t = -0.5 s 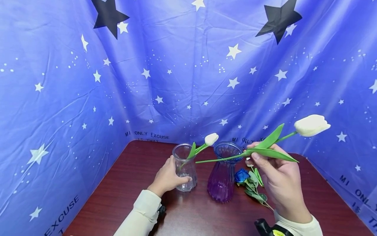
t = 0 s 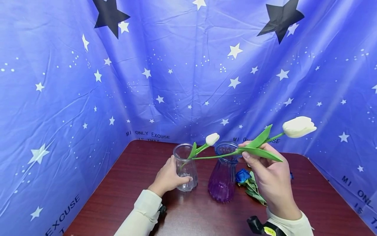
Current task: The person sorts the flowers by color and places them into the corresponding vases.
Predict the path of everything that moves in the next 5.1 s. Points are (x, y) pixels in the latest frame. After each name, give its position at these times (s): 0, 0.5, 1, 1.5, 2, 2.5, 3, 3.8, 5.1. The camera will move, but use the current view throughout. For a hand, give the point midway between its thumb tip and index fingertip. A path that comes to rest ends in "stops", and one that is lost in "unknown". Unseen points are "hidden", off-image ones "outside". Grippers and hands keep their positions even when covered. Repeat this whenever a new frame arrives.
white tulip: (254, 146) (246, 144) (237, 143) (232, 142) (228, 143) (221, 145) (216, 146) (207, 150) (203, 155)
right hand: (250, 149) (243, 147) (236, 148) (231, 148) (226, 150) (219, 153) (215, 152) (216, 150) (221, 157)

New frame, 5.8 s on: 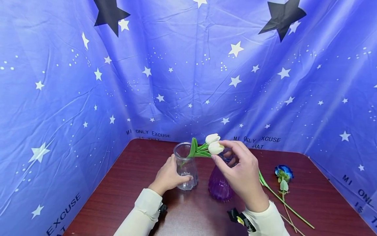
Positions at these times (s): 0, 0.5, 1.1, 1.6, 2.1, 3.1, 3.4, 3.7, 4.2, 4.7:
white tulip: (201, 151) (202, 147) (203, 142) stops
right hand: (220, 150) (223, 142) (223, 134) (225, 138) (231, 144) (254, 147) (259, 147) (262, 148) (262, 152) (264, 155)

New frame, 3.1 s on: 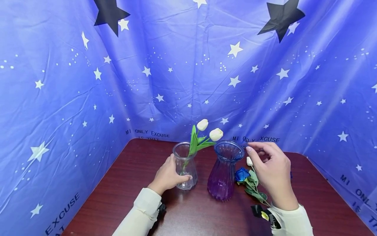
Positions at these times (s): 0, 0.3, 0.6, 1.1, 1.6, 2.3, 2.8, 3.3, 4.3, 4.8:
right hand: (253, 146) (258, 146) (260, 148) (261, 152) (263, 155) (263, 162) (264, 167) (265, 171) (267, 176) (268, 180)

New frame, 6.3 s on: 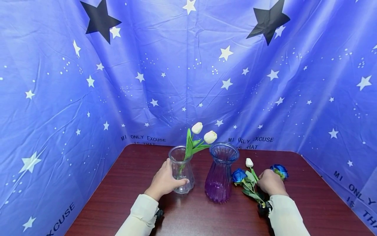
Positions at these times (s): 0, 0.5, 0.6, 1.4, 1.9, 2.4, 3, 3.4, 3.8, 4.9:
white tulip: (260, 182) (261, 181) (261, 179) (263, 171) (264, 166) (264, 162) (265, 160) (267, 155) (267, 153) (274, 145)
right hand: (268, 185) (267, 181) (267, 179) (269, 168) (269, 163) (270, 158) (272, 154) (272, 150) (268, 148) (280, 139)

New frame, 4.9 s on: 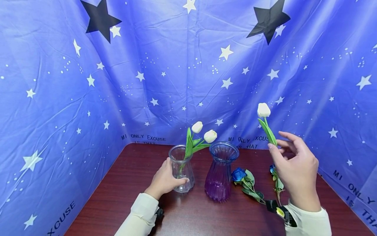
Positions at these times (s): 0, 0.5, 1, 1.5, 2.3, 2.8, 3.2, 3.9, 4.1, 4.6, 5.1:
white tulip: (274, 144) (274, 145) (273, 145) (271, 146) (264, 147) (258, 148) (249, 149) (241, 148) (238, 148) (236, 148) (228, 149)
right hand: (279, 138) (279, 139) (279, 141) (281, 144) (274, 147) (266, 149) (258, 150) (251, 150) (248, 151) (247, 152) (239, 154)

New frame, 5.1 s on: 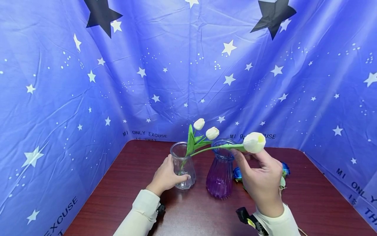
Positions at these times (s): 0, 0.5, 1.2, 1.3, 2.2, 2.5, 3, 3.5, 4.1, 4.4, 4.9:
white tulip: (230, 147) (228, 147) (216, 149) (215, 149) (202, 155) (199, 155) (198, 158) (196, 158) (194, 157) stops
right hand: (242, 152) (241, 152) (228, 151) (227, 151) (214, 159) (210, 160) (206, 162) (207, 163) (201, 165) stops

